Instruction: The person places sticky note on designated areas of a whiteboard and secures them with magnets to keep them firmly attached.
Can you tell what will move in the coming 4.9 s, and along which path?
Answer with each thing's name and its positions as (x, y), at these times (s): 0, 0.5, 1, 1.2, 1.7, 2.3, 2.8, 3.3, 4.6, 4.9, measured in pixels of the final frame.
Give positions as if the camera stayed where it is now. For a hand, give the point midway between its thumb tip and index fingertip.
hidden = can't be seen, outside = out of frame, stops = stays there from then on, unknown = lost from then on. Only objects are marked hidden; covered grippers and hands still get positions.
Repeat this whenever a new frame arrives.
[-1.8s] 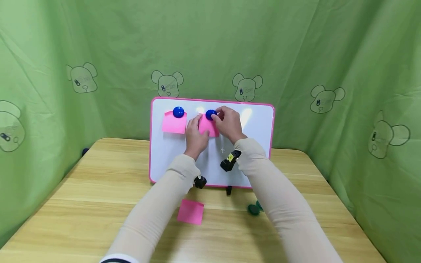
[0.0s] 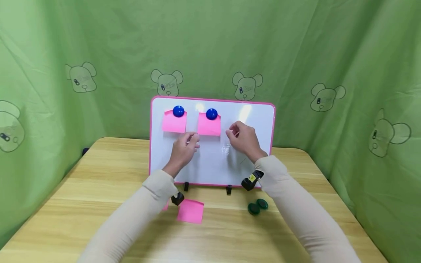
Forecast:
pink sticky note: (165, 207) (165, 207) (165, 207) (165, 207) (165, 207) (164, 191) (166, 189) (164, 189) (176, 181) (181, 180)
round green magnet: (254, 209) (254, 209) (254, 209) (254, 209) (254, 209) (254, 209) (253, 209) (254, 207) (255, 197) (254, 194)
round green magnet: (262, 204) (262, 204) (262, 204) (262, 204) (262, 204) (262, 204) (262, 203) (263, 203) (267, 211) (267, 211)
left hand: (208, 134) (198, 154) (186, 177) (180, 181) (169, 187) (162, 190) (165, 185) (166, 181) (180, 171) (185, 169)
right hand: (239, 131) (244, 155) (254, 171) (258, 177) (263, 197) (262, 208) (263, 207) (263, 205) (262, 196) (262, 195)

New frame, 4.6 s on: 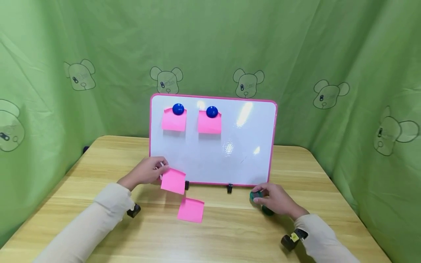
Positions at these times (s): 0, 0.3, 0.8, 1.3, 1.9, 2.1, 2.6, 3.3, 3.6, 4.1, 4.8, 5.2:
pink sticky note: (173, 180) (179, 179) (186, 175) (197, 170) (209, 164) (213, 161) (221, 153) (236, 141) (239, 135) (242, 127) stops
round green magnet: (256, 196) (255, 193) (256, 183) (259, 173) (257, 164) (257, 160) (256, 152) (257, 139) (257, 136) (256, 128) (249, 118) (246, 116)
left hand: (180, 170) (185, 167) (193, 164) (203, 158) (215, 151) (219, 149) (227, 141) (239, 130) (242, 124) (246, 116) stops
right hand: (262, 195) (263, 194) (267, 182) (270, 174) (269, 164) (268, 160) (268, 152) (268, 140) (269, 136) (267, 129) (260, 119) (259, 116)

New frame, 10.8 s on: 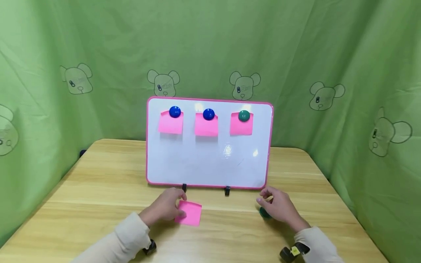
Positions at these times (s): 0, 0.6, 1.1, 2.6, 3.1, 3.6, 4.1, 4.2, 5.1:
pink sticky note: (189, 213) (190, 214) (189, 213) (185, 194) (185, 190) (182, 186) (180, 183) (179, 183) (174, 172)
round green magnet: (264, 213) (264, 210) (263, 206) (259, 205) (254, 200) (251, 194) (249, 187) (249, 186) (244, 173)
left hand: (197, 208) (195, 211) (192, 205) (189, 188) (185, 187) (186, 181) (184, 178) (183, 178) (178, 167)
right hand: (268, 197) (266, 207) (266, 204) (267, 197) (263, 194) (260, 190) (259, 182) (259, 181) (255, 171)

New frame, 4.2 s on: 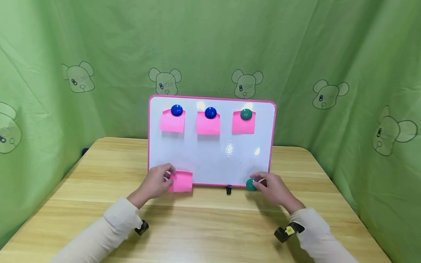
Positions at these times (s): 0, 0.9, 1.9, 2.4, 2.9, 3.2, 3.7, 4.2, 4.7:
pink sticky note: (181, 182) (176, 171) (172, 158) stops
round green magnet: (251, 185) (246, 172) (237, 168) (223, 165) (207, 160) (201, 157) (188, 153) (178, 150) (174, 147)
left hand: (184, 177) (180, 165) (178, 154) stops
right hand: (261, 180) (257, 170) (248, 166) (234, 163) (219, 159) (214, 157) (203, 153) (193, 150) (187, 148)

